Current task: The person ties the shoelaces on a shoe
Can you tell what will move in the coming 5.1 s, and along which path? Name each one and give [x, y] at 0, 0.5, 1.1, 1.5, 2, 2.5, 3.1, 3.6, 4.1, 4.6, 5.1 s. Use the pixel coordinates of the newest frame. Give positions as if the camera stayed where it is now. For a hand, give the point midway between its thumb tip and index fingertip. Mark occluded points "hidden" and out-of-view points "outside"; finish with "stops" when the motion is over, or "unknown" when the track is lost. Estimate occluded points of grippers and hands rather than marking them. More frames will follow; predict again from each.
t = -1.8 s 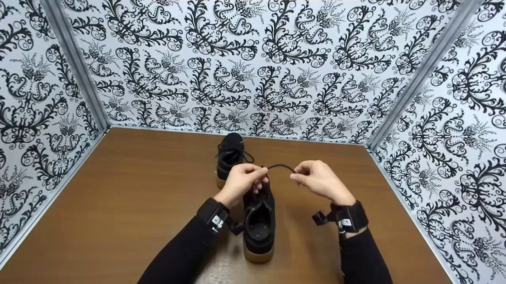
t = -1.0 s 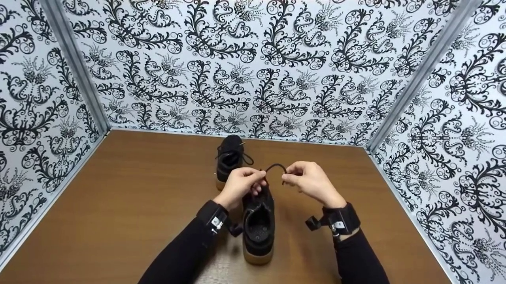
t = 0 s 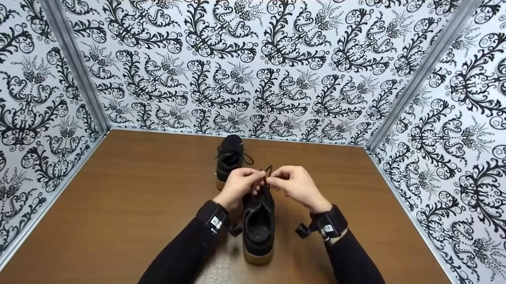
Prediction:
black shoelace: [266, 175] [266, 176] [266, 178] [267, 181] [266, 184] [265, 185] [264, 185] [261, 186] [260, 193] [259, 200] [260, 202]
left hand: [267, 178] [267, 178] [267, 178] [266, 177] [265, 177] [265, 177] [264, 176] [261, 171] [251, 179] [237, 195] [241, 207]
right hand: [270, 183] [269, 183] [269, 188] [277, 197] [273, 200] [267, 198] [266, 199] [283, 198] [298, 200] [305, 204] [277, 206]

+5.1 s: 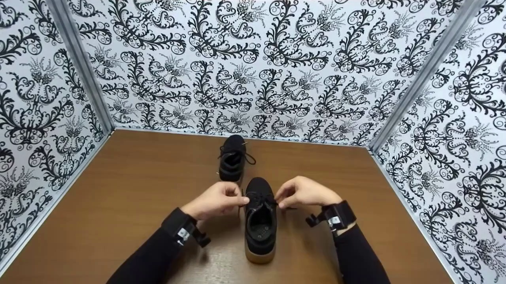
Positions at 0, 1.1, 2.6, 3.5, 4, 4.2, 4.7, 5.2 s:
left hand: [244, 206] [248, 211] [242, 212] [242, 208] [244, 221] [247, 216] [250, 206] [247, 203]
right hand: [279, 205] [289, 208] [289, 208] [287, 206] [286, 206] [286, 207] [288, 209] [291, 206]

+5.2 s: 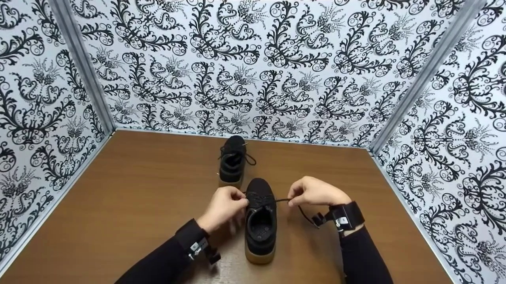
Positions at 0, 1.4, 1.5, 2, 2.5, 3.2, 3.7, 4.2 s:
right hand: [291, 207] [295, 209] [295, 209] [295, 209] [291, 200] [273, 192] [265, 204] [257, 211]

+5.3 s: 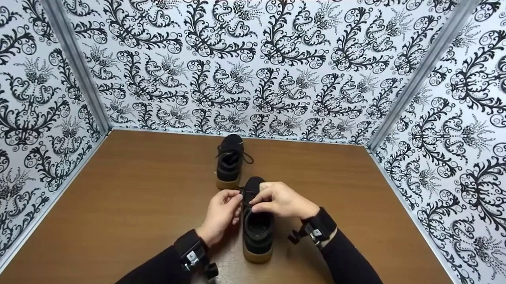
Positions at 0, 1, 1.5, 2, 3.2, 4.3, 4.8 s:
left hand: [243, 197] [243, 199] [233, 192] [234, 203] [235, 210] [233, 208] [237, 212]

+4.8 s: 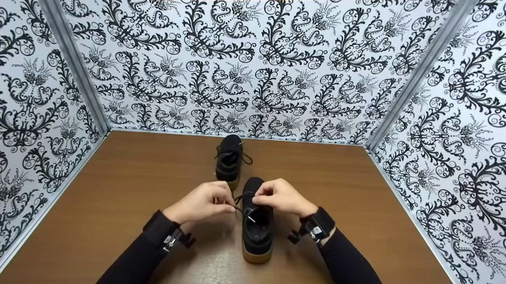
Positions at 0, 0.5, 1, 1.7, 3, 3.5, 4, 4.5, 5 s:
black shoelace: [246, 204] [250, 207] [252, 209] [255, 210] [253, 209] [256, 210] stops
left hand: [236, 213] [241, 216] [247, 221] [252, 223] [244, 218] [253, 217] [253, 216] [253, 213] [251, 210]

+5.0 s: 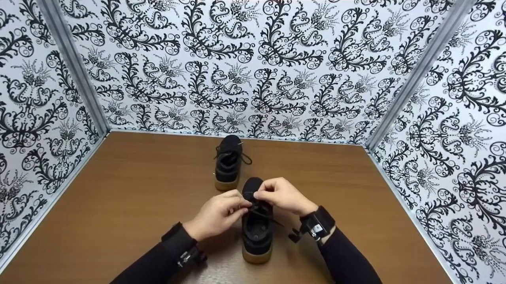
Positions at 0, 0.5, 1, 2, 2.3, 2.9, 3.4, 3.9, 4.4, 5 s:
left hand: [250, 210] [249, 211] [254, 213] [250, 209] [251, 209] [248, 207] [247, 206] [248, 206] [253, 200] [255, 200]
right hand: [258, 200] [258, 200] [258, 200] [258, 201] [258, 200] [258, 200] [259, 198] [261, 193] [265, 193] [269, 213]

